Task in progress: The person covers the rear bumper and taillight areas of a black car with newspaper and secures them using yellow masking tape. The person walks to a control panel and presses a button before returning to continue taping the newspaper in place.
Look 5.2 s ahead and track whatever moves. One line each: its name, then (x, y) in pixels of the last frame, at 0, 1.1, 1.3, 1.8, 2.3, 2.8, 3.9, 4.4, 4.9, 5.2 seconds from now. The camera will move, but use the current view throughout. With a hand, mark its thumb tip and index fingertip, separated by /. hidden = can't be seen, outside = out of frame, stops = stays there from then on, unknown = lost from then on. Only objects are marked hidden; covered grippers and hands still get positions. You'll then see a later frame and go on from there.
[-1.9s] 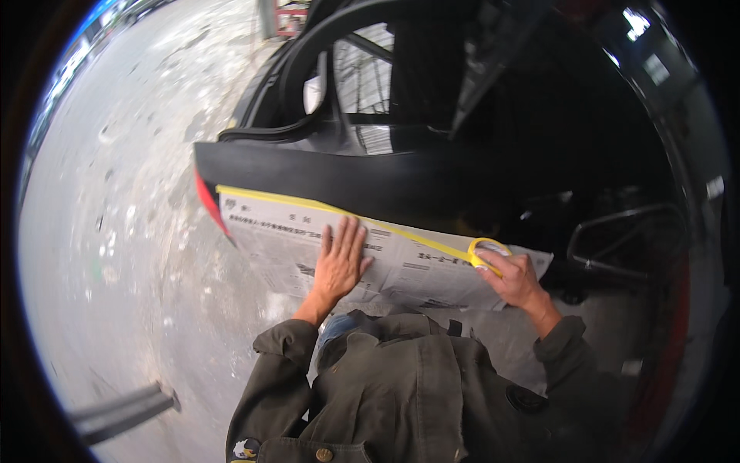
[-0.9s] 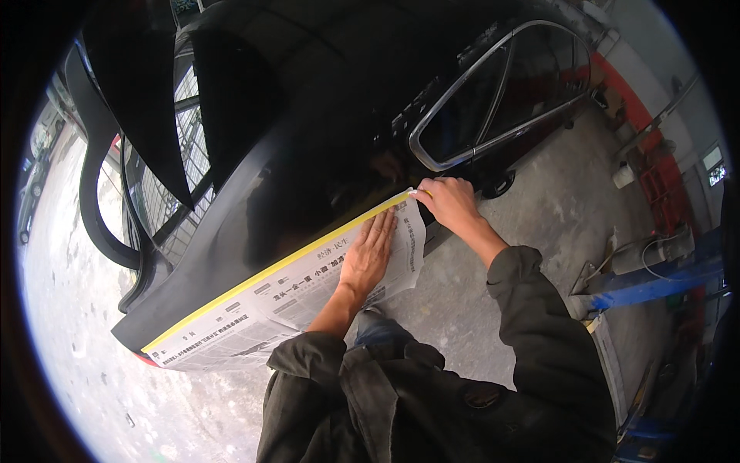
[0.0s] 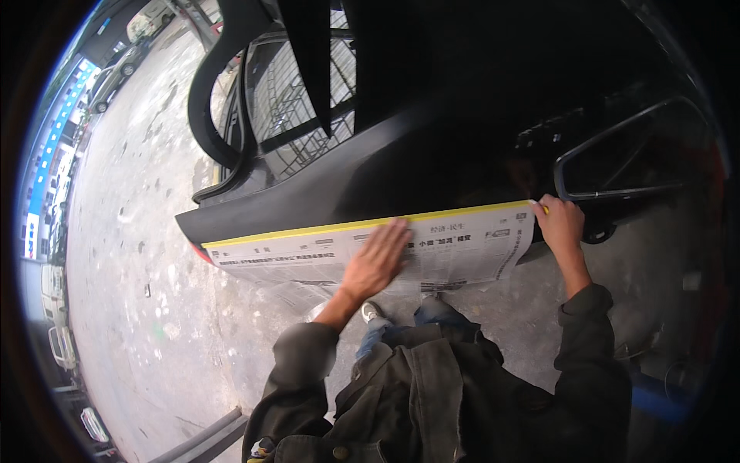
newspaper sheet: (370, 252) (365, 402) (422, 442) outside outside (453, 443) (524, 387) (372, 320) (379, 314) (393, 317)
yellow masking tape roll: (546, 208) (570, 403) (586, 404) (628, 388) (551, 435) (592, 387) (617, 306) (255, 318) (265, 316) (273, 315)
left hand: (403, 262)/(407, 228) (388, 388)/(387, 382) (404, 442)/(393, 442) outside outside (450, 458)/(449, 455) (463, 367)/(466, 361) (451, 312)/(457, 309) (460, 296)/(466, 293) (472, 294)/(479, 293)
right hand: (536, 203)/(545, 208) (563, 410)/(567, 411) (580, 414)/(580, 414) (636, 383)/(635, 371) (543, 449)/(540, 446) (581, 404)/(584, 403) (605, 320)/(611, 282) (264, 319)/(257, 313) (276, 314)/(268, 312) (280, 314)/(273, 312)

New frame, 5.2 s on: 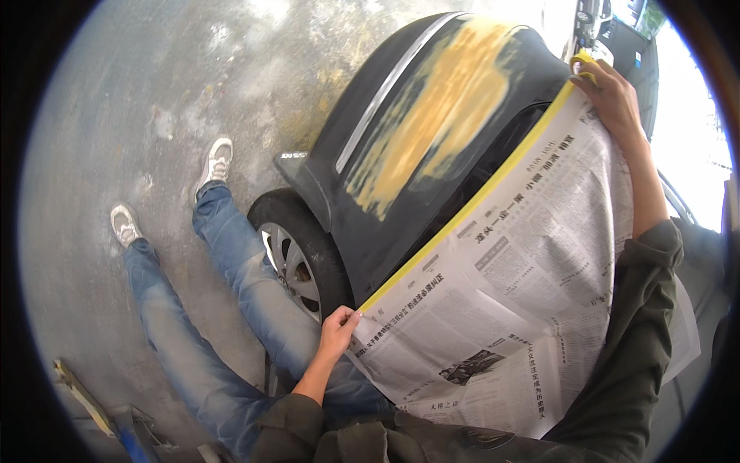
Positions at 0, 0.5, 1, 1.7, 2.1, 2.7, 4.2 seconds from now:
newspaper sheet: (515, 284) (497, 298) (486, 303) (492, 301) (489, 301) (493, 297) (502, 285)
yellow masking tape roll: (585, 67) (597, 66) (589, 33) (583, 35) (580, 43) (574, 45) (567, 56)
left hand: (358, 312)/(356, 318) (361, 315)/(360, 318) (365, 316)/(363, 320) (367, 319)/(363, 326) (367, 319)/(360, 329) (384, 338)/(377, 315) (433, 328)/(411, 288)
right hand: (579, 76)/(582, 67) (589, 74)/(591, 69) (584, 41)/(588, 39) (580, 45)/(579, 39) (579, 50)/(580, 46) (577, 55)/(577, 49) (568, 73)/(568, 65)

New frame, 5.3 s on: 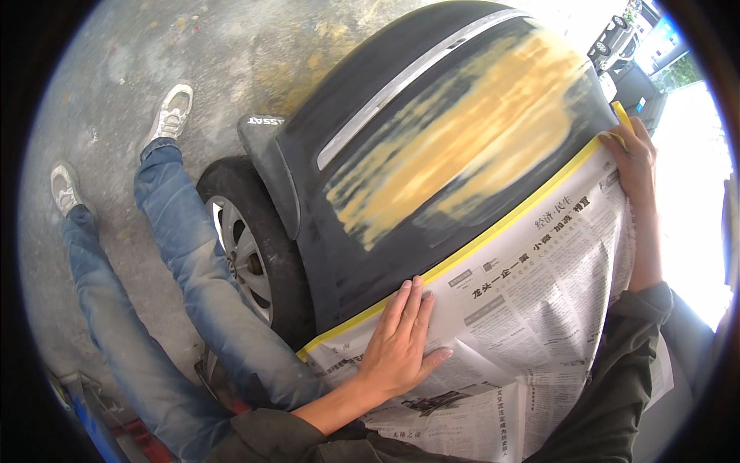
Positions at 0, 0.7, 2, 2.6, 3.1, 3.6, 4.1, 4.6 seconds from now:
newspaper sheet: (509, 330) (524, 305) (563, 266) (589, 245) (599, 225) (606, 213) (604, 214) (610, 215)
yellow masking tape roll: (621, 118) (620, 116) (625, 117) (632, 121) (633, 126) (637, 118) (636, 120) (638, 127)
left hand: (450, 352)/(426, 296) (464, 342)/(435, 286) (563, 283)/(527, 218) (577, 267)/(539, 207) (594, 248)/(558, 190) (598, 247)/(558, 192) (592, 250)/(557, 197) (604, 230)/(571, 178)
right hand: (608, 136)/(613, 130) (605, 133)/(610, 129) (606, 136)/(613, 131) (609, 138)/(618, 135) (606, 141)/(615, 136) (614, 134)/(625, 132) (611, 138)/(622, 134) (612, 142)/(624, 140)

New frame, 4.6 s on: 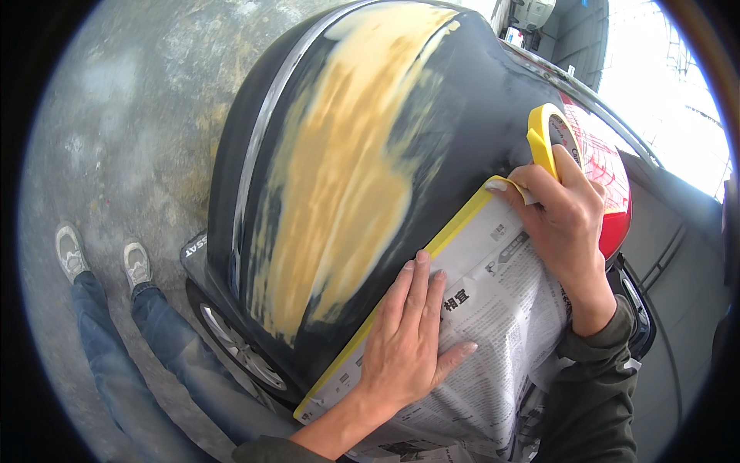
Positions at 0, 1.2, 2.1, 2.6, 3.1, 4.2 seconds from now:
newspaper sheet: (474, 336) (492, 345) (500, 324) (507, 318) (514, 311) (536, 327)
yellow masking tape roll: (553, 141) (580, 204) (601, 207) (603, 212) (599, 212) (621, 242)
left hand: (476, 341)/(434, 277) (489, 327)/(457, 265) (497, 320)/(467, 258) (493, 295)/(481, 253) (507, 286)/(493, 249) (506, 268)/(522, 232)
right hand: (501, 193)/(523, 183) (529, 263)/(536, 235) (546, 240)/(561, 242) (544, 241)/(561, 243) (543, 241)/(557, 244) (572, 272)/(588, 273)

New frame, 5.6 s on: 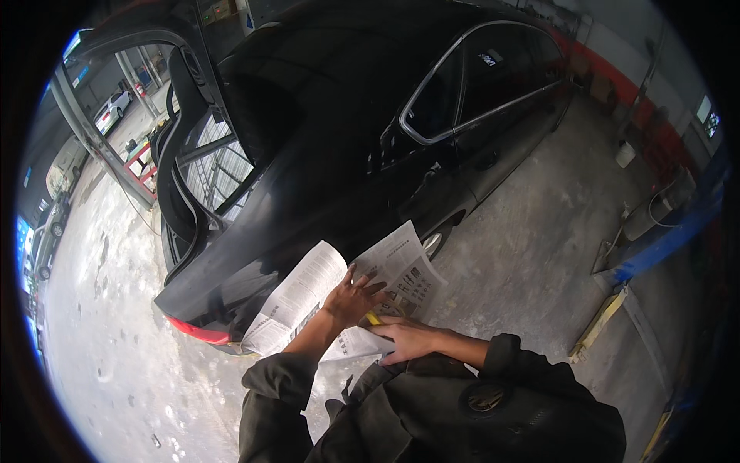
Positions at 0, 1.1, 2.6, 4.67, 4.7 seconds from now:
newspaper sheet: (341, 295) (295, 271) (310, 299) (345, 290) (345, 290)
yellow masking tape roll: (373, 318) (391, 133) (382, 190) hidden hidden
left hand: (365, 306)/(381, 297) (189, 284)/(187, 282) (369, 185)/(370, 182) (340, 313)/(323, 304) (333, 330)/(315, 324)
right hand: (383, 365)/(366, 333) (378, 174)/(382, 166) (382, 192)/(376, 171) (374, 271)/(371, 278) (369, 275)/(366, 282)

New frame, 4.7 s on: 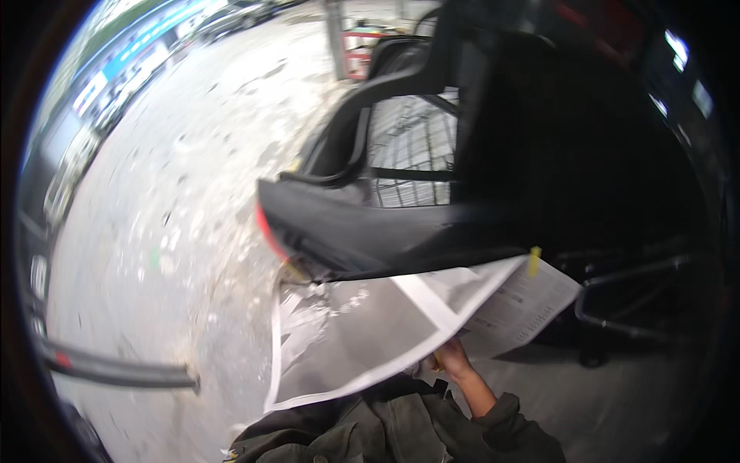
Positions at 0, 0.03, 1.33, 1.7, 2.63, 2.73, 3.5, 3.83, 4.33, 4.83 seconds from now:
newspaper sheet: (399, 324) (399, 324) (253, 314) (265, 309) (257, 331) (255, 327) (245, 318) (253, 320) (243, 325) (243, 325)
yellow masking tape roll: hidden hidden (243, 259) (246, 252) (261, 291) (259, 288) (241, 264) (277, 313) (282, 294) (266, 285)
left hand: (371, 341)/(366, 323) (352, 346)/(343, 329) (253, 285)/(250, 281) (289, 307)/(275, 296) (294, 311)/(286, 299) (295, 309)/(286, 297) (290, 283)/(293, 288) (289, 278)/(295, 284) (285, 297)/(290, 294) (308, 294)/(313, 293)
right hand: (430, 340)/(423, 340) (425, 337)/(417, 337) (245, 298)/(251, 281) (256, 280)/(257, 269) (270, 313)/(267, 305) (268, 310)/(265, 303) (258, 282)/(253, 279) (273, 303)/(283, 307) (276, 293)/(282, 288) (257, 277)/(261, 276)

